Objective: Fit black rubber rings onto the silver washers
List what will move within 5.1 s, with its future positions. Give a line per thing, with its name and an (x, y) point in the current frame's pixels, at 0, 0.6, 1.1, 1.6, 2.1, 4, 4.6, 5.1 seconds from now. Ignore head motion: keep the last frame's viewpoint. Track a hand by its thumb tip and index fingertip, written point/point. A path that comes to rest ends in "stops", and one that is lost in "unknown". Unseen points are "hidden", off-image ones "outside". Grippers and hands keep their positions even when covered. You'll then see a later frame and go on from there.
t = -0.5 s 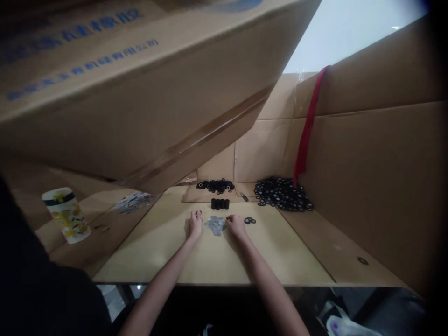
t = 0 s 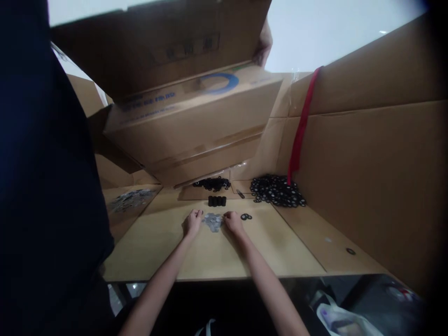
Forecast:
black ring with silver washer: (201, 213) (204, 214) (203, 213) (204, 213) (196, 211) (156, 208) stops
left hand: (201, 210)/(201, 215) (205, 212)/(204, 217) (205, 212)/(204, 218) (204, 211)/(205, 217) (195, 207)/(198, 210) (155, 207)/(157, 208) stops

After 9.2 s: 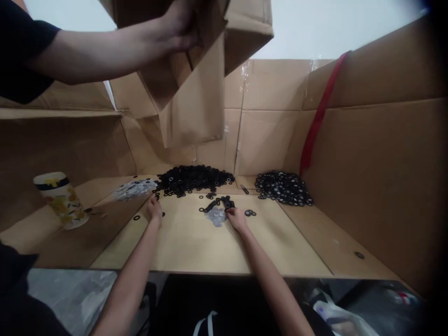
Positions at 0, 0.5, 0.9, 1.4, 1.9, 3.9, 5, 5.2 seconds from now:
black ring with silver washer: (156, 197) (159, 197) (160, 198) (170, 199) hidden (202, 184) (200, 174) (200, 172)
left hand: (154, 197)/(158, 200) (156, 195)/(161, 199) (157, 196)/(162, 199) (170, 196)/(172, 199) (201, 192)/(200, 195) (206, 186)/(203, 188) unknown
right hand: (229, 213)/(225, 211) (228, 213)/(225, 211) (228, 213)/(225, 212) (202, 226)/(198, 217) (237, 216)/(238, 209) unknown

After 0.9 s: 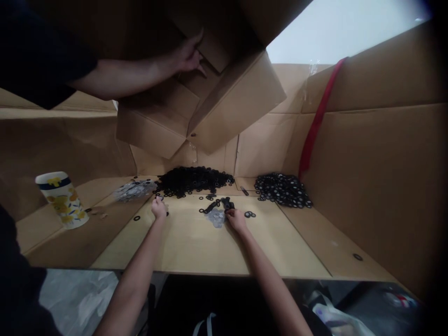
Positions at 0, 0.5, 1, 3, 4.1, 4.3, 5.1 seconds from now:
black ring with silver washer: (160, 199) (170, 201) hidden (203, 186) (201, 175) stops
left hand: (158, 197)/(162, 200) (170, 197)/(172, 200) (202, 194)/(200, 196) (206, 187)/(203, 190) unknown
right hand: (228, 215)/(225, 213) (202, 227)/(198, 218) (237, 218)/(237, 210) unknown

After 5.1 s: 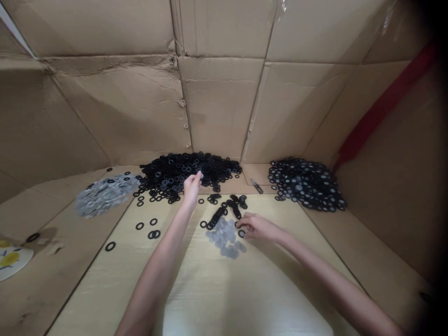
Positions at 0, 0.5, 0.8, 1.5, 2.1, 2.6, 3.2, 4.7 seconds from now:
stacked bunch of black rubber rings: (228, 210) (228, 209) (225, 210) (223, 203) (222, 200) (220, 203) (218, 201) hidden
black ring with silver washer: (199, 175) (199, 173) (199, 174) (196, 173) (198, 174) (197, 182) (199, 201) hidden
left hand: (203, 170)/(200, 180) (203, 170)/(198, 180) (202, 169)/(198, 180) (201, 169)/(196, 179) (203, 169)/(199, 178) (201, 178)/(197, 188) (203, 199)/(198, 206) (195, 200)/(198, 199)
right hand: (246, 236)/(238, 229) (245, 214)/(241, 208) (229, 214)/(225, 208) (218, 212)/(214, 211) (211, 202)/(212, 198) (217, 207)/(213, 201) (221, 205)/(218, 201) (156, 195)/(156, 193)

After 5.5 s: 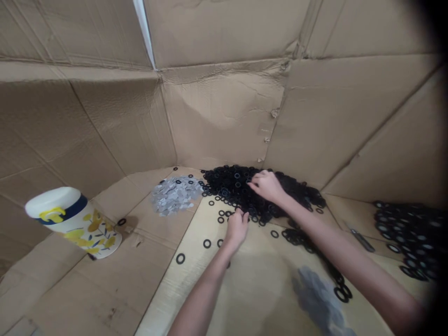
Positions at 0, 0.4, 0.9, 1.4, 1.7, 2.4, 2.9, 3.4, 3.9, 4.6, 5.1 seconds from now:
black ring with silver washer: (246, 216) hidden hidden hidden hidden (242, 207) (229, 205) (243, 209) (246, 212) (233, 205) (226, 201)
left hand: (247, 213)/(247, 217) (244, 216)/(248, 211) (244, 215)/(247, 208) (244, 211)/(246, 213) (245, 211)/(246, 215) (246, 204)/(243, 211) (231, 201)/(230, 208) (246, 208)/(244, 214) (248, 211)/(245, 217) (237, 200)/(236, 208) (229, 197)/(228, 204)
right hand: (247, 183)/(250, 186) (205, 197)/(203, 184) (205, 194)/(202, 190) (215, 184)/(211, 184) (214, 186)/(208, 188) (223, 191)/(222, 189) (255, 188)/(256, 189) (219, 192)/(216, 190) (221, 201)/(219, 203) (252, 190)/(244, 193) unknown

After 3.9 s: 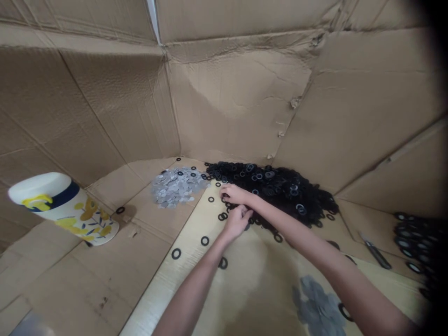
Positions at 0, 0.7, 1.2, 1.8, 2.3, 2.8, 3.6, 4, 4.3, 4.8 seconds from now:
black ring with silver washer: (249, 212) (236, 203) (229, 198) (222, 198) (237, 204) (224, 199) (224, 198) (226, 199) (229, 199) (221, 198)
left hand: (251, 210)/(248, 217) (241, 199)/(238, 206) (232, 194)/(231, 201) (225, 193)/(224, 200) (242, 200)/(239, 207) (226, 194)/(225, 202) (227, 194)/(226, 203) (230, 195)/(229, 204) (232, 195)/(231, 203) (223, 194)/(224, 200)
right hand: (224, 197)/(221, 199) (258, 188)/(249, 191) unknown

